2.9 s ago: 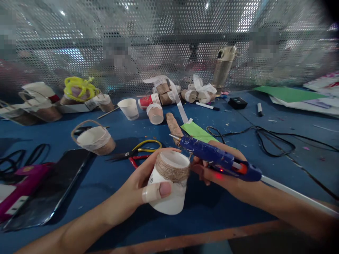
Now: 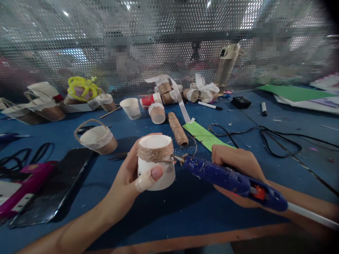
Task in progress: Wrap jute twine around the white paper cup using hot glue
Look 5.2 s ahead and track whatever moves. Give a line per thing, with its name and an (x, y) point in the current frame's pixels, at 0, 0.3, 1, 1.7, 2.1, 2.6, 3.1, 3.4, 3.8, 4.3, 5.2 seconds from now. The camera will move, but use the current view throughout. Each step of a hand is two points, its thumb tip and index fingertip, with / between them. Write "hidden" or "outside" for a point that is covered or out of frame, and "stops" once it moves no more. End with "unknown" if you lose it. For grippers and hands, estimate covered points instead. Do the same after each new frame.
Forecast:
white paper cup partly wrapped in twine: (156, 163) (158, 163) (162, 163) (161, 163) (158, 163) (157, 164) (158, 164) (160, 164) (157, 164) (165, 166) (167, 167)
blue hot glue gun: (228, 179) (231, 185) (228, 182) (229, 183) (232, 182) (233, 183) (234, 182) (231, 183) (230, 180) (234, 158) (245, 160)
strand of jute twine: (195, 146) (195, 146) (195, 146) (195, 146) (195, 146) (195, 146) (195, 146) (195, 146) (195, 146) (190, 158) (191, 170)
left hand: (166, 163)/(161, 141) (170, 162)/(163, 140) (171, 162)/(171, 144) (166, 163)/(168, 145) (162, 161)/(166, 141) (162, 163)/(168, 143) (156, 162)/(164, 144) (158, 161)/(168, 143) (156, 160)/(166, 142) (168, 166)/(170, 142) (178, 170)/(167, 149)
right hand: (212, 175)/(228, 175) (211, 177)/(230, 176) (210, 176)/(228, 176) (213, 175)/(229, 177) (213, 170)/(229, 176) (213, 177)/(230, 178) (214, 178)/(229, 177) (214, 171)/(230, 177) (212, 166)/(230, 174) (203, 165)/(208, 157) (202, 177)/(215, 172)

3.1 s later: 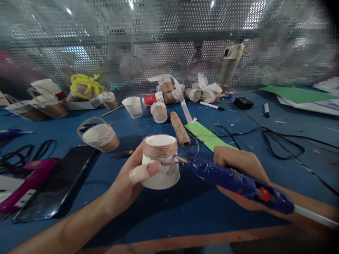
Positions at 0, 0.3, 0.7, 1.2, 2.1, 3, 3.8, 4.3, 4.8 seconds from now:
white paper cup partly wrapped in twine: (160, 162) (162, 163) (160, 163) (167, 165) (170, 166) (172, 173) (177, 178) (179, 179) (179, 171)
blue hot glue gun: (236, 183) (234, 183) (232, 180) (237, 158) (249, 161) (231, 150) (224, 150) (223, 151) (216, 147)
strand of jute twine: (198, 147) (198, 147) (198, 147) (193, 157) (194, 169) (195, 164) (196, 168) (197, 169) hidden
left hand: (159, 160)/(167, 143) (161, 159)/(170, 142) (160, 158)/(169, 141) (171, 165)/(173, 141) (180, 169)/(169, 148) (178, 174)/(171, 150) (186, 183)/(175, 151) (186, 185)/(179, 150) (187, 179)/(180, 139)
right hand: (216, 178)/(232, 177) (216, 171)/(232, 177) (214, 166)/(233, 174) (205, 165)/(211, 156) (205, 177)/(218, 171) (199, 165)/(207, 171) (196, 168)/(207, 170) (196, 171)/(213, 170) (192, 167)/(207, 161)

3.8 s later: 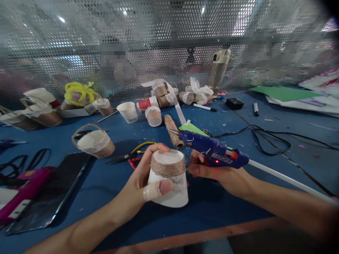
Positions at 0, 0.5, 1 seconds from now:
white paper cup partly wrapped in twine: (168, 179) (170, 180) (172, 172)
blue hot glue gun: (213, 150) (212, 151) (205, 147)
left hand: (176, 183)/(167, 153) (176, 184)/(171, 152) (180, 180)/(173, 142)
right hand: (187, 168)/(199, 170) (188, 171)/(203, 169) (183, 167)/(198, 161)

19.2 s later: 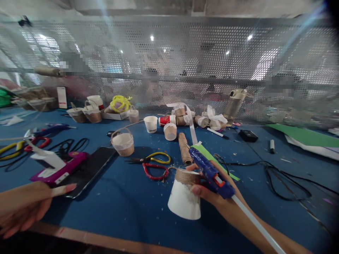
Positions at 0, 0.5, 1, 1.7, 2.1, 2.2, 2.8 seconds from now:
white paper cup partly wrapped in twine: (185, 195) (185, 196) (186, 192) (187, 178) (185, 182) stops
right hand: (190, 187)/(191, 171) (189, 190)/(191, 172) (190, 186)/(192, 170) (192, 183)/(199, 162) (190, 188)/(195, 164) (191, 188)/(196, 168) (191, 185)/(195, 167)

